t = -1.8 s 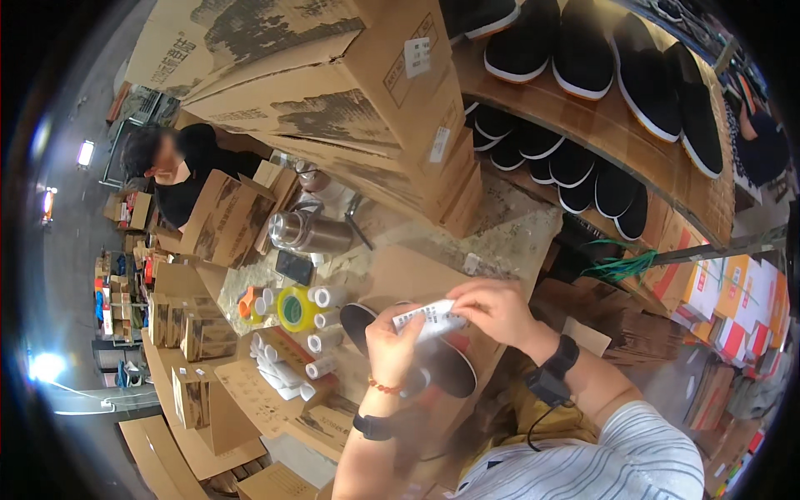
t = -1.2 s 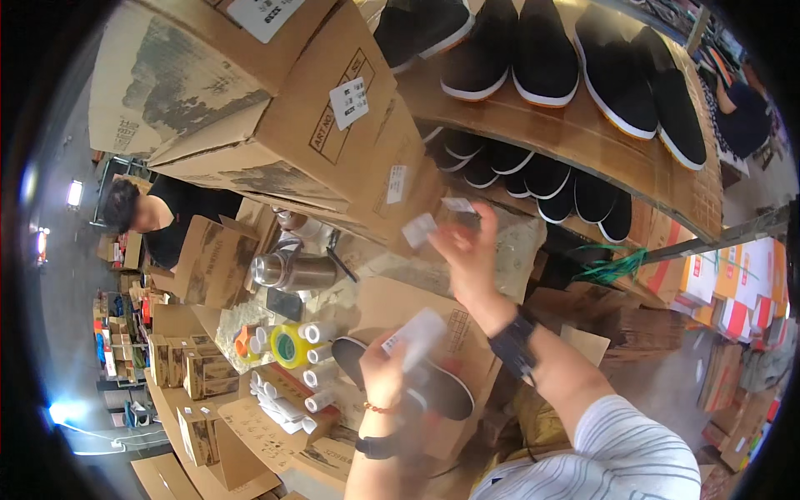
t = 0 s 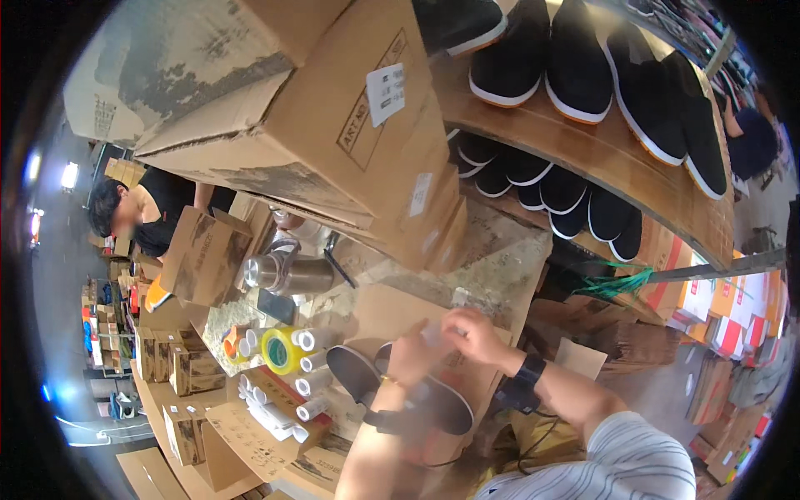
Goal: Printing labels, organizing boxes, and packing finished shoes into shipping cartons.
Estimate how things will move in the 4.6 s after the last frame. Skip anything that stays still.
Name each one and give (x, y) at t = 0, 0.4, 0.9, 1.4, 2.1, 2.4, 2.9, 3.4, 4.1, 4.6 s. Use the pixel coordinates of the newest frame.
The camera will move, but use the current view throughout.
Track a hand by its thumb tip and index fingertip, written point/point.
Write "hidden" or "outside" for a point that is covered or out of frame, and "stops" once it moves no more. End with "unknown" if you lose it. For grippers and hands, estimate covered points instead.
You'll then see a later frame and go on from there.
small roll of white printed labels: (431, 336) (419, 355) (371, 385) (323, 308) (311, 319) stops
long strip of white printed labels: (269, 414) (269, 414) (269, 414) (269, 414) (268, 413) (268, 418) (270, 419) (268, 427) (280, 433) (283, 434)
left hand: (441, 342)/(426, 328) (409, 355)/(407, 346) (369, 409)/(343, 396) outside outside outside (287, 471)/(268, 467) (272, 445)/(265, 444) (280, 463)/(273, 457) (297, 472)/(293, 465)
right hand: (447, 328)/(447, 321) (464, 257)/(468, 251) (384, 377)/(374, 359) (325, 309)/(320, 298) (279, 417)/(276, 417) (255, 416)/(255, 413) (245, 418)/(245, 412) (232, 419)/(237, 420) (286, 404)/(280, 409) (280, 414)/(278, 416)

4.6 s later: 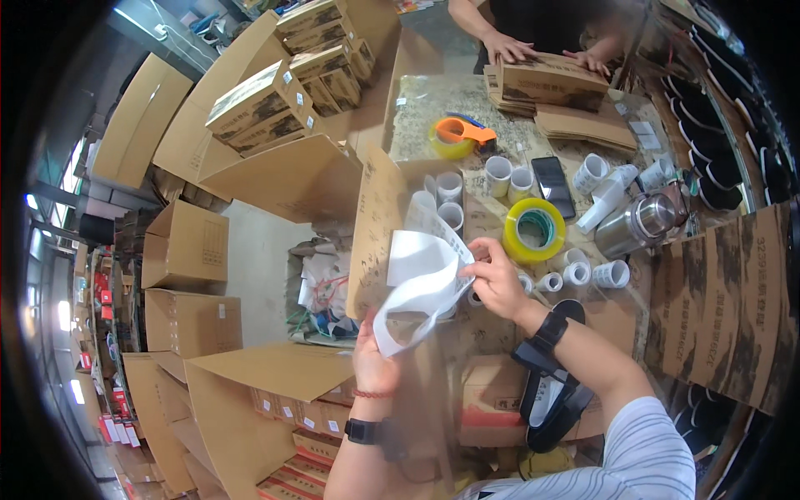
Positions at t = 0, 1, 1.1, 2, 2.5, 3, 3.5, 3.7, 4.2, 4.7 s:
long strip of white printed labels: (422, 278) (451, 274) (445, 282) (415, 311) (386, 344) (376, 330) (411, 314) (395, 301) (376, 335) (358, 395)
left hand: (379, 325)/(377, 308) (433, 349)/(433, 328) (422, 352)/(419, 328) (375, 355)/(359, 317) (346, 394)/(334, 376) (329, 373)/(308, 344) (353, 383)/(357, 368) (362, 364)/(373, 354) (294, 386)/(249, 332) (312, 400)/(311, 384)
right hand: (472, 274)/(465, 272) (462, 232)/(466, 221) (455, 244)/(460, 234) (474, 362)/(459, 341) (448, 395)/(452, 382) (456, 272)/(454, 265) (443, 251)/(436, 252) (458, 272)/(456, 268) (511, 212)/(503, 208) (471, 269)/(476, 236)

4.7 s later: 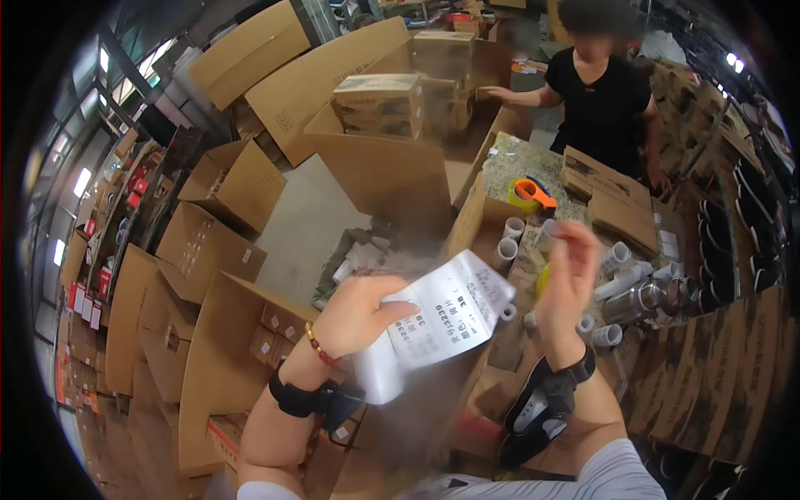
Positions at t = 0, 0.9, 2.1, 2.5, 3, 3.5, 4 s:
long strip of white printed labels: (438, 319) (431, 363) (483, 272) (467, 231) (493, 221) (492, 250) (487, 255)
left hand: (410, 306)/(408, 298) (421, 313)/(422, 315) (466, 256)/(441, 193) (465, 208)/(464, 187) (492, 225)/(488, 219) (443, 268)/(448, 243) (453, 269)/(449, 245)
right hand: (550, 248)/(557, 234) (457, 323)/(456, 318) (515, 278)/(506, 257) (534, 294)/(524, 272) (545, 233)/(533, 221) (502, 256)/(511, 233) (480, 252)/(497, 236)

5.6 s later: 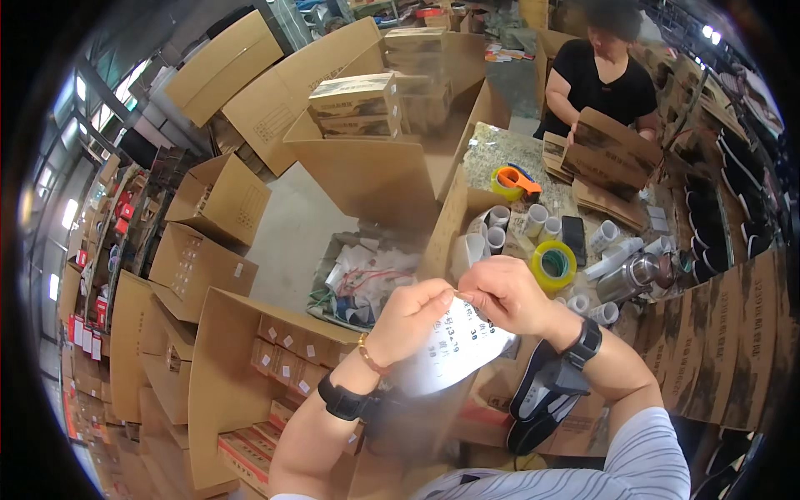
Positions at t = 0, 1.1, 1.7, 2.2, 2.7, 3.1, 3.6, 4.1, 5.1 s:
long strip of white printed labels: (456, 344) (490, 249) (471, 254) (413, 299) hidden hidden hidden hidden hidden
short piece of label sheet: hidden (392, 347) (344, 413) (276, 449) (253, 480) outside outside hidden outside
left hand: (450, 297)/(452, 307) (378, 358)/(366, 336) (346, 433)/(330, 420) (282, 463)/(257, 440) outside outside outside unknown
right hand: (467, 297)/(467, 294) (504, 236)/(501, 242) (459, 246)/(467, 253) (412, 231)/(412, 231) (261, 482)/(254, 471) outside outside unknown

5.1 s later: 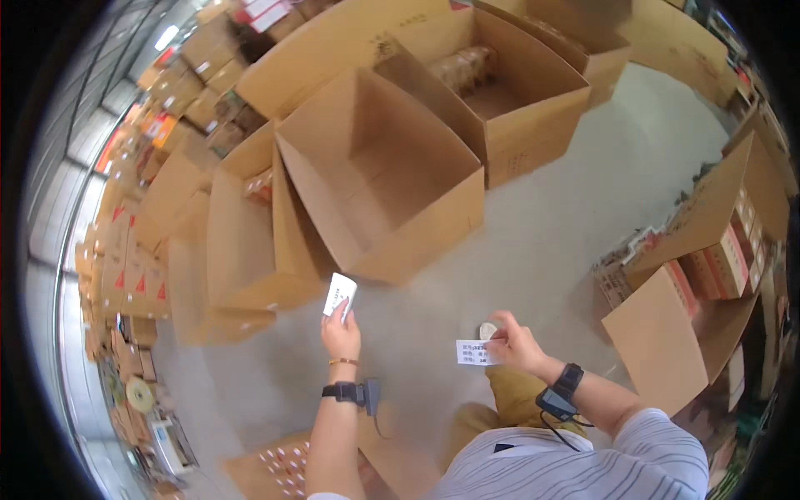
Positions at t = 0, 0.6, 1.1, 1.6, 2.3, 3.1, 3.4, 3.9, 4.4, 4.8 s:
short piece of label sheet: (340, 296) hidden hidden hidden (343, 224) hidden hidden hidden hidden (253, 195)
white printed sticker: (474, 352) (413, 296) (402, 294) (461, 303) hidden hidden hidden hidden hidden hidden
white printed sticker: hidden hidden hidden hidden hidden (293, 169) (300, 186) (351, 219) (318, 158) hidden
large empty cardboard carton: (379, 175) (372, 184) (412, 195) (438, 210) (451, 238) (451, 238) (456, 228) (474, 249) (462, 205) (434, 168)
left hand: (348, 315)/(342, 303) (375, 261)/(368, 258) (310, 196)/(318, 194) (359, 229)/(365, 229) (352, 223)/(367, 179) (288, 170)/(290, 171) (291, 183)/(297, 186) (346, 220)/(348, 219) (284, 181)/(302, 180) (161, 202)/(162, 199)
right hand: (489, 343)/(488, 337) (424, 311)/(420, 305) (410, 302)/(411, 295) (439, 308)/(458, 300) (365, 229)/(365, 224) (302, 177)/(311, 161) (337, 183)/(342, 187) (313, 184)/(323, 182) (327, 91)/(337, 97) (325, 56)/(327, 57)

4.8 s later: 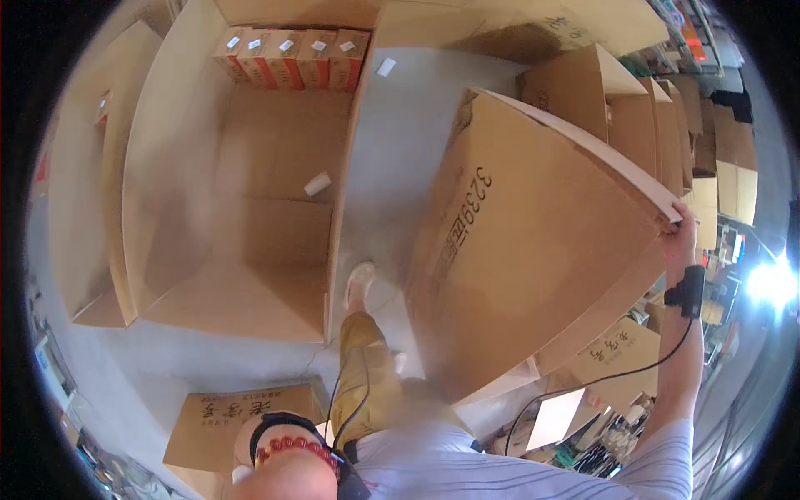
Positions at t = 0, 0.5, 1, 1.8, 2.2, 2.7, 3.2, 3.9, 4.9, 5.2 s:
large empty cardboard carton: (531, 244) (514, 204) (594, 205) (594, 205) (594, 205) hidden hidden hidden hidden hidden
stack of brown shoe boxes: hidden hidden hidden (624, 453) (624, 453) (624, 453) (624, 453) (625, 458) (631, 438) (632, 430)
right hand: (676, 204)/(675, 208) (645, 87)/(628, 89) (510, 427)/(509, 419) (523, 490)/(524, 484) outside/(517, 498) (554, 486)/(555, 484) (574, 474)/(574, 473) (603, 452)/(600, 453) (610, 444)/(605, 448) (601, 436)/(600, 433)

